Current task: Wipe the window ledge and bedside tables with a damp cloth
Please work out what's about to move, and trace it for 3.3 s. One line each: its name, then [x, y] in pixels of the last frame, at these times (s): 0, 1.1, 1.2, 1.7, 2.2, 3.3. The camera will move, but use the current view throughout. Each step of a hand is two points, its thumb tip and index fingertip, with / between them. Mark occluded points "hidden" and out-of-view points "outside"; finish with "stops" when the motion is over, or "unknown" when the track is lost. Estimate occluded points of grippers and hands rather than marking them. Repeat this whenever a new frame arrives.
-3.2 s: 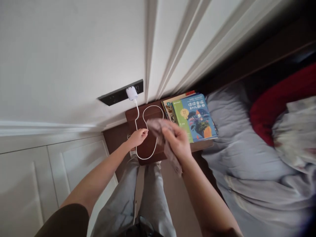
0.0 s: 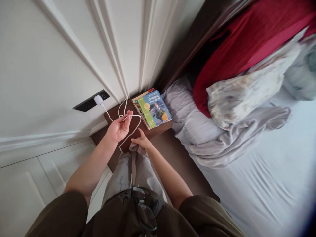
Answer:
pinkish-brown cloth: hidden [164, 137] [167, 140] [182, 172] outside hidden
white charging cable: [126, 118] [137, 117] [137, 117] [135, 119] outside hidden
left hand: [124, 118]/[127, 109] [137, 127]/[137, 129] [136, 130]/[136, 129] [129, 135]/[129, 132] outside unknown

